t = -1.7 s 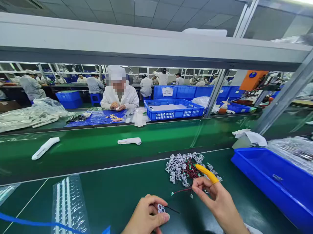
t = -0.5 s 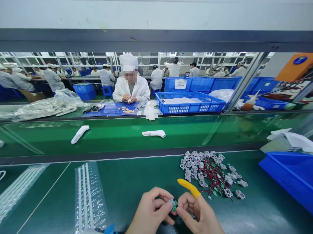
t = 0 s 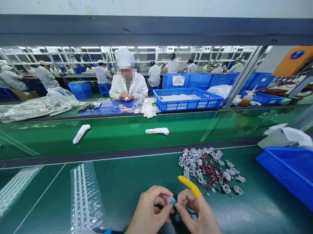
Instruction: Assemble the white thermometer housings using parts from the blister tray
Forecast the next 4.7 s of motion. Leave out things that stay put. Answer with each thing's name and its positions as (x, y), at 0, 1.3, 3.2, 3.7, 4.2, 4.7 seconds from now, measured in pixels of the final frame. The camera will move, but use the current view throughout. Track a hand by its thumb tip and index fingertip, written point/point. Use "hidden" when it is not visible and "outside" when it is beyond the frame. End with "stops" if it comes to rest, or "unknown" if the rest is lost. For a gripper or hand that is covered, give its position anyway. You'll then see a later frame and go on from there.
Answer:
small grey plastic part: hidden hidden hidden (171, 210) (165, 206) (170, 209)
small green circuit board with wires: hidden (181, 204) hidden hidden (177, 207) (172, 217)
left hand: (174, 203)/(173, 199) (125, 142)/(125, 140) (186, 179)/(194, 179) (177, 217)/(179, 210) (170, 204)/(175, 208) (168, 214)/(176, 210)
right hand: (176, 199)/(180, 205) (220, 145)/(220, 140) unknown

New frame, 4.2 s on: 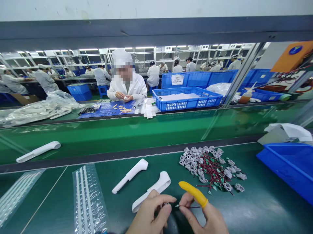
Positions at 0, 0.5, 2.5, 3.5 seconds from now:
small green circuit board with wires: (179, 206) (175, 216) hidden hidden
left hand: (172, 204)/(177, 207) (170, 213)/(178, 209) (89, 200)/(78, 202) (71, 209)/(74, 215)
right hand: (180, 202)/(182, 205) (173, 214)/(179, 215) (180, 179)/(174, 168) (113, 226)/(107, 224)

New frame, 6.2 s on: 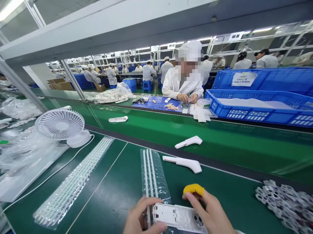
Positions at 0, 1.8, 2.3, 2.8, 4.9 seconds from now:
white thermometer housing: (179, 218) (194, 184) (208, 144) stops
white thermometer housing: (189, 142) (189, 142) (231, 158) (212, 162) (178, 191)
clear blister tray with white strips: (155, 189) hidden hidden (151, 191) (149, 193)
right hand: (188, 191)/(188, 200) (214, 191)/(209, 178) (223, 147)/(224, 143) (224, 170)/(226, 173) (189, 191)/(185, 190)

